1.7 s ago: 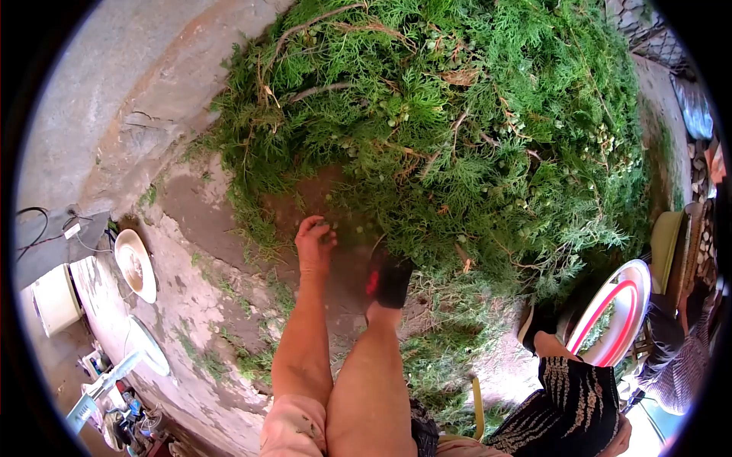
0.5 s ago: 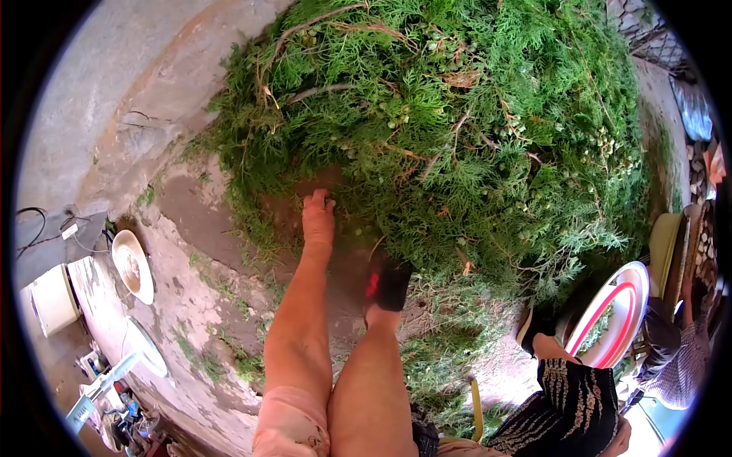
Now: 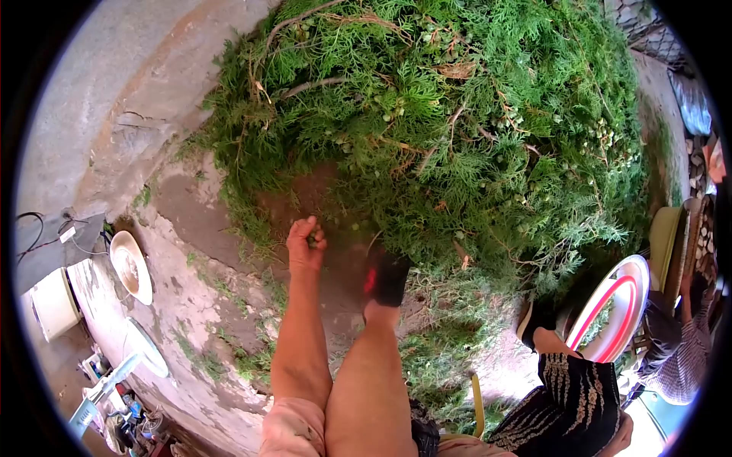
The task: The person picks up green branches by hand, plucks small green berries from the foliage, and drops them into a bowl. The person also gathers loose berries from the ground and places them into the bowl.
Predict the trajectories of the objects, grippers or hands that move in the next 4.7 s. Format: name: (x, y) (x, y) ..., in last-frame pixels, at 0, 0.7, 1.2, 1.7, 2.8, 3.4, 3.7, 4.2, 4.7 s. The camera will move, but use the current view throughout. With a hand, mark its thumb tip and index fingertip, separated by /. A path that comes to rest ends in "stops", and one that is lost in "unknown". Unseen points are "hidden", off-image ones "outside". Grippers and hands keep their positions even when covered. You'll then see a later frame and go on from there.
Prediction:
handful of small green berries: (311, 239) hidden hidden hidden hidden outside outside stops
left hand: (310, 219)/(309, 217) (355, 228)/(349, 223) (358, 225)/(355, 221) (365, 221)/(360, 210) unknown

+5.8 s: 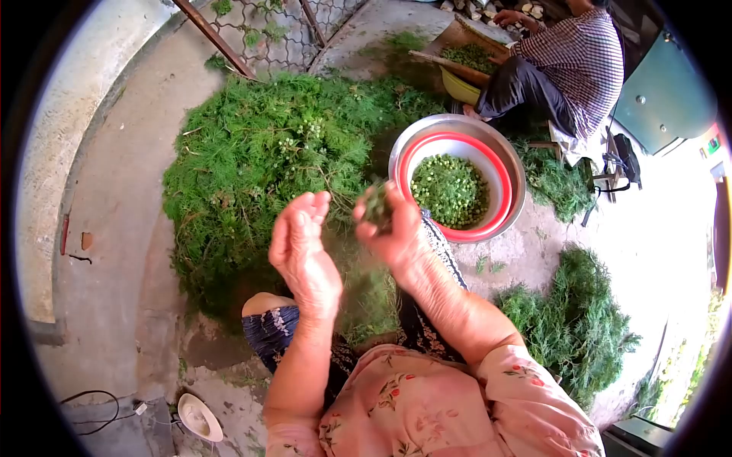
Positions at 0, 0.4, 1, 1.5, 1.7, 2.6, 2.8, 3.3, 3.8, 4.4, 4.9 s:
green cypress branch with berries: (320, 179) (320, 179) (320, 179) (320, 179) (322, 179) (276, 164) (268, 158) (253, 174) (249, 163) (259, 185) (265, 186)
left hand: (292, 215)/(308, 199) (235, 192)/(243, 190) (207, 207)/(214, 205) (206, 202)/(212, 200) (203, 202)/(208, 200) (219, 206)/(220, 205) (204, 191)/(221, 187) (214, 183)/(212, 177) (237, 176)/(233, 173) (224, 177)/(220, 177) (217, 174)/(226, 174)
right hand: (395, 185)/(375, 193) (496, 150)/(483, 163) (365, 141)/(362, 144) (334, 192)/(339, 188) (328, 193)/(336, 187) (281, 147)/(281, 151) (276, 147)/(275, 150) (275, 171)/(275, 173) (238, 166)/(240, 149) (327, 122)/(328, 117) (332, 138)/(334, 135)

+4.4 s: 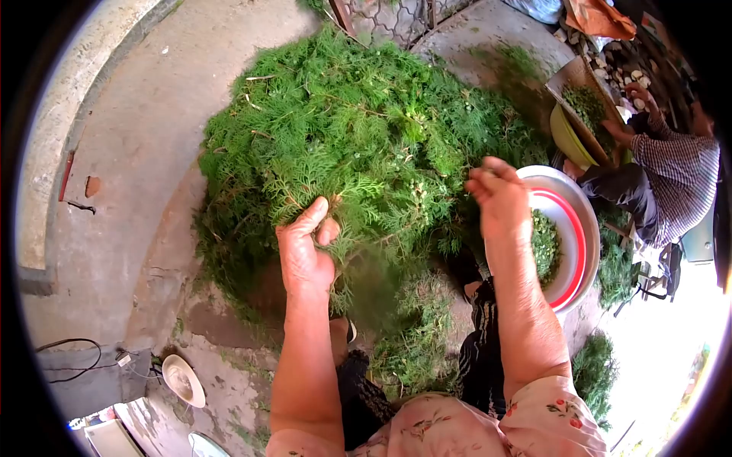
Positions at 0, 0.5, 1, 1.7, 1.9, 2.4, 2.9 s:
left hand: (323, 199)/(314, 195) (314, 194)/(326, 194) (343, 204)/(338, 181) (328, 212)/(327, 192) (349, 216)/(354, 200) (352, 223)/(348, 213) (361, 228)/(364, 216)
right hand: (489, 171)/(491, 161) (485, 192)/(481, 182) (369, 245)/(368, 247) (383, 223)/(376, 214) (383, 240)/(376, 226) (391, 239)/(382, 227) (379, 212)/(378, 203)

